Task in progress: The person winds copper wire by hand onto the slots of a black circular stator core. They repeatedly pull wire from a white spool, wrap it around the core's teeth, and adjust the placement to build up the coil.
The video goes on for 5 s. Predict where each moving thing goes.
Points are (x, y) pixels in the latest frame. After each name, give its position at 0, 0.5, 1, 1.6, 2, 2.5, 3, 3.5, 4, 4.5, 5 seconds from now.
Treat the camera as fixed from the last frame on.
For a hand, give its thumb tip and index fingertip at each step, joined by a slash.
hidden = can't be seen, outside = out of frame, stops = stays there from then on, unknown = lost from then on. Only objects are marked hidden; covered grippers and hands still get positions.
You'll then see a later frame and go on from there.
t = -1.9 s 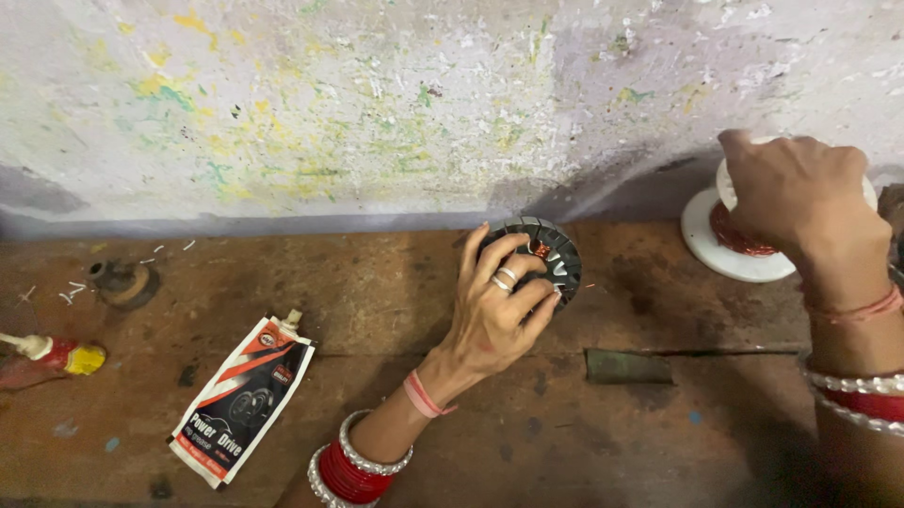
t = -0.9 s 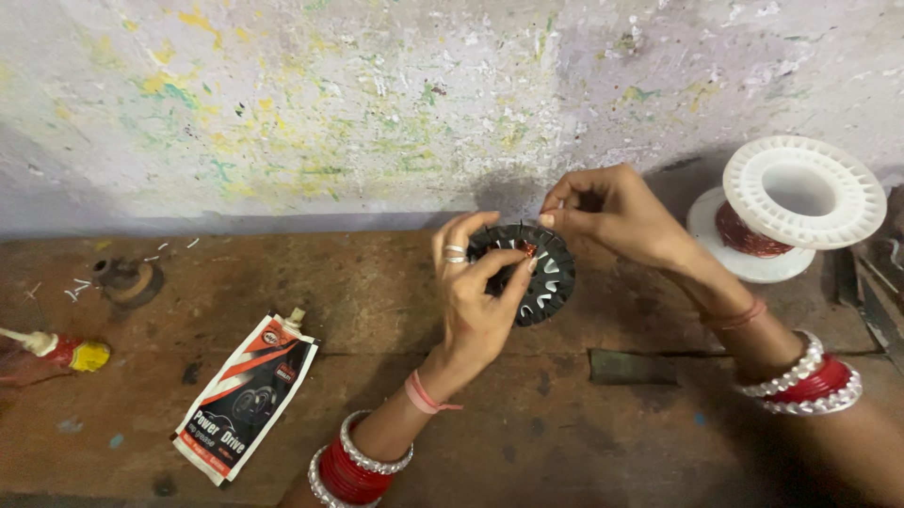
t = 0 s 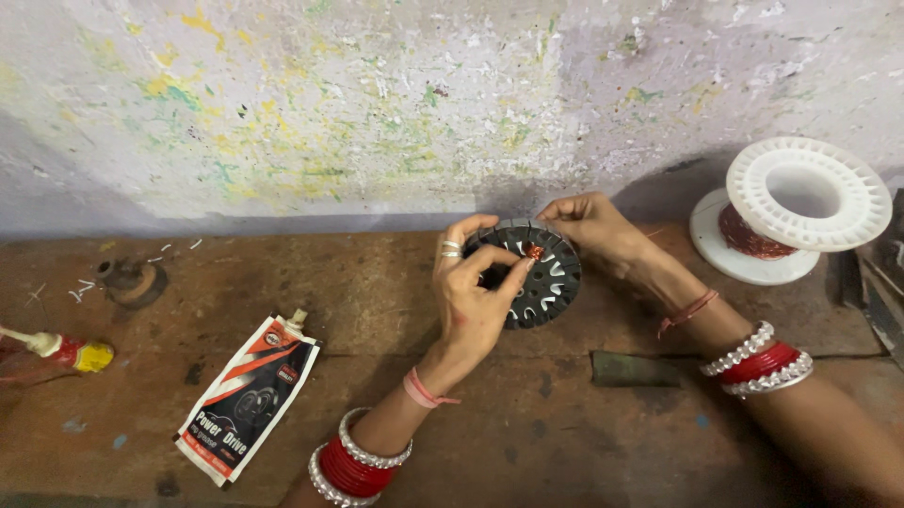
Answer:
left hand: (527, 264)/(513, 262) (519, 260)/(502, 256) (511, 258)/(503, 260) (509, 261)/(510, 216) (506, 257)/(507, 227) (508, 256)/(508, 234) (509, 256)/(512, 235) (522, 261)/(514, 238) (525, 265)/(517, 242) (516, 257)/(540, 245) (540, 275)/(532, 264)
right hand: (542, 225)/(534, 229) (540, 244)/(543, 244) (542, 244)/(553, 249) (535, 247)/(533, 248) (588, 219)/(581, 221) (587, 245)/(576, 246) (570, 292)/(564, 290) (564, 302)/(560, 309) (571, 309)/(561, 316) (566, 326)/(532, 315) (584, 227)/(587, 227)

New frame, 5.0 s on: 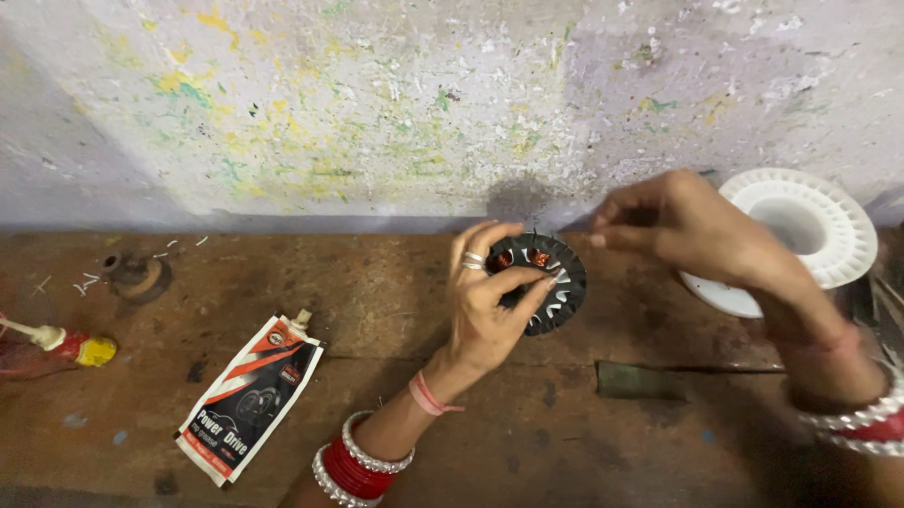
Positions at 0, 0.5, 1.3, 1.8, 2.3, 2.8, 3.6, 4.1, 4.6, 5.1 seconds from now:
white spool of copper wire: (783, 240) (783, 240) (783, 240) (783, 240) (783, 240) (783, 240) (783, 240) (783, 240) (761, 249) (765, 238)
left hand: (549, 285)/(541, 273) (541, 277)/(530, 277) (530, 263)/(515, 232) (523, 267)/(511, 234) (519, 272)/(518, 242) (520, 273)/(519, 250) (526, 263)/(522, 247) (564, 308)/(558, 296) (563, 309)/(554, 297) (563, 308)/(550, 301)
right hand: (595, 238)/(597, 238) (549, 219)/(556, 219) (551, 249)/(557, 249) (546, 249)/(566, 252) (569, 234)/(568, 234) (604, 240)/(603, 243) (582, 307)/(565, 296) (588, 264)/(576, 259) (714, 258)/(708, 159) (738, 249)/(734, 148)

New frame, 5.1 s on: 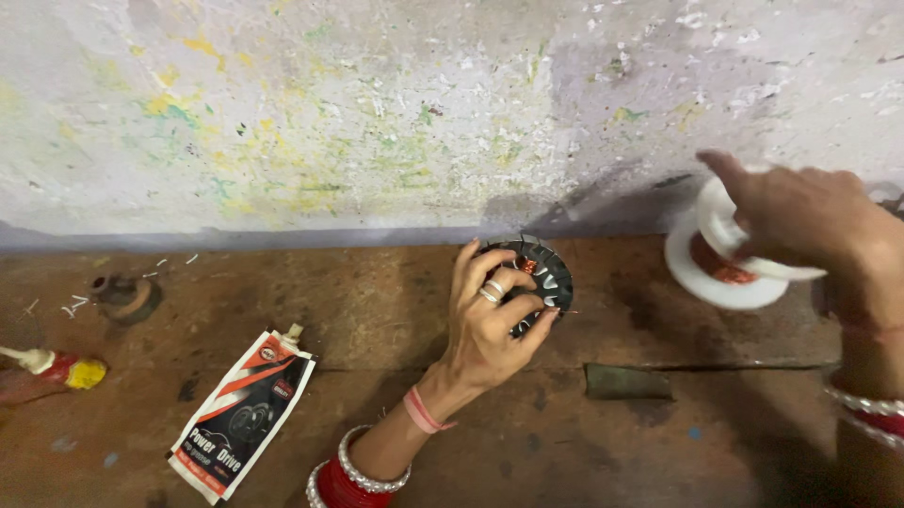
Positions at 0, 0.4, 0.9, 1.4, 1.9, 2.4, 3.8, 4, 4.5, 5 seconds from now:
white spool of copper wire: (743, 240) (718, 236) (783, 227) stops
left hand: (552, 314)/(539, 307) (550, 309)/(537, 302) (542, 295)/(536, 293) (528, 282)/(520, 277) (530, 283)/(517, 277) (530, 282)/(508, 268) (516, 265)/(496, 254) (514, 265)/(496, 253) (515, 275)/(512, 246) (517, 274)/(517, 256)
right hand: (720, 250)/(712, 151) (689, 241)/(696, 152) (599, 292)/(578, 265) (556, 219)/(557, 218) (537, 221)/(540, 218) (537, 241)/(532, 240) (530, 249)/(546, 259) (527, 247)/(542, 258) (533, 249)/(534, 251) (530, 244)/(533, 247)

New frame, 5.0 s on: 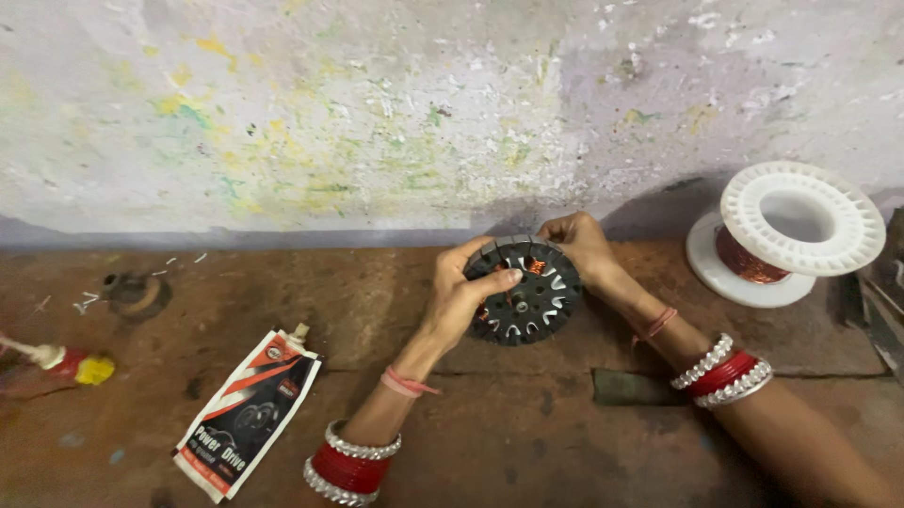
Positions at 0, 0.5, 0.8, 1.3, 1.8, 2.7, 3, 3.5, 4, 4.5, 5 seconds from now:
left hand: (517, 275)/(517, 258) (495, 260)/(504, 258) (500, 261)/(505, 262) (502, 259)/(507, 258) (518, 279)/(509, 258) (515, 274)/(507, 257) (515, 271)/(502, 234) (534, 305)/(531, 286) (526, 285)/(518, 279) stops
right hand: (531, 247)/(534, 250) (541, 246)/(537, 248) (576, 230)/(570, 228) (562, 272)/(563, 274) (554, 296)/(544, 289) (543, 317)/(538, 315) (558, 313)/(534, 301) (573, 293)/(555, 288) (546, 227)/(546, 223) (532, 228)/(530, 228) (531, 240)/(525, 241)

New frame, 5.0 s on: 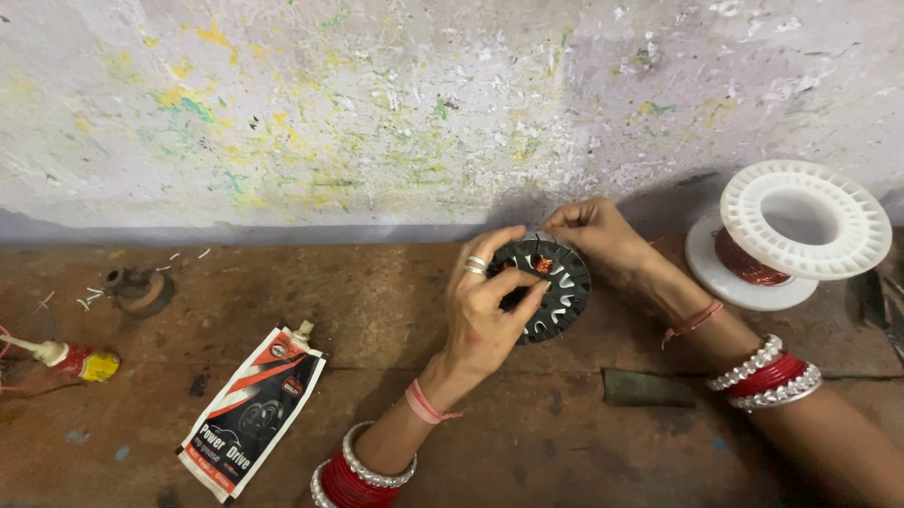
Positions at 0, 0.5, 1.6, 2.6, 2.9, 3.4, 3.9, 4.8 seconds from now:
left hand: (543, 286)/(534, 280) (524, 269)/(499, 221) (523, 275)/(517, 235) (524, 272)/(522, 251) (524, 268)/(520, 244) (525, 266)/(519, 243) (514, 281)/(549, 260) (543, 277)/(532, 273)
right hand: (544, 235)/(538, 236) (548, 249)/(539, 246) (555, 251)/(555, 255) (592, 274)/(587, 273) (575, 293)/(569, 290) (574, 303)/(571, 303) (576, 304)/(556, 294) (548, 221)/(554, 220)

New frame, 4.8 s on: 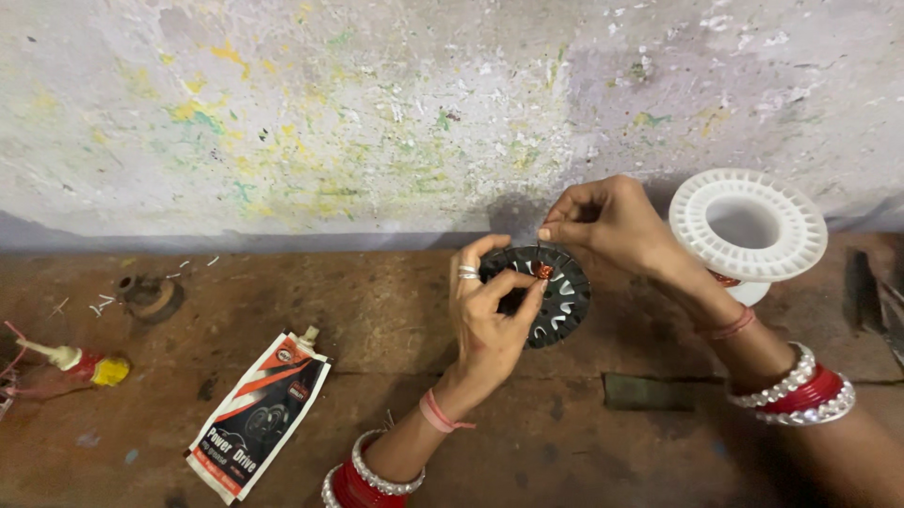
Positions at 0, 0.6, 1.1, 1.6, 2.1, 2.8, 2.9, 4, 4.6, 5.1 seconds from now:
white spool of copper wire: (739, 238) (739, 238) (739, 238) (739, 238) (739, 238) (739, 238) (739, 238) (699, 264) (714, 240) (739, 239)
left hand: (542, 286)/(531, 283) (534, 281)/(516, 246) (536, 278)/(517, 250) (533, 288)/(520, 250) (531, 288)/(517, 254) (532, 285)/(517, 258) (533, 285)/(518, 257) (550, 299)/(539, 287) stops
right hand: (546, 232)/(552, 230) (547, 252)/(540, 253) (543, 259)/(535, 256) (546, 262)/(544, 262) (583, 250)/(592, 254) (578, 306)/(557, 292) (578, 306)/(557, 293) (634, 221)/(682, 200) (681, 223)/(719, 154) (691, 257)/(693, 198)

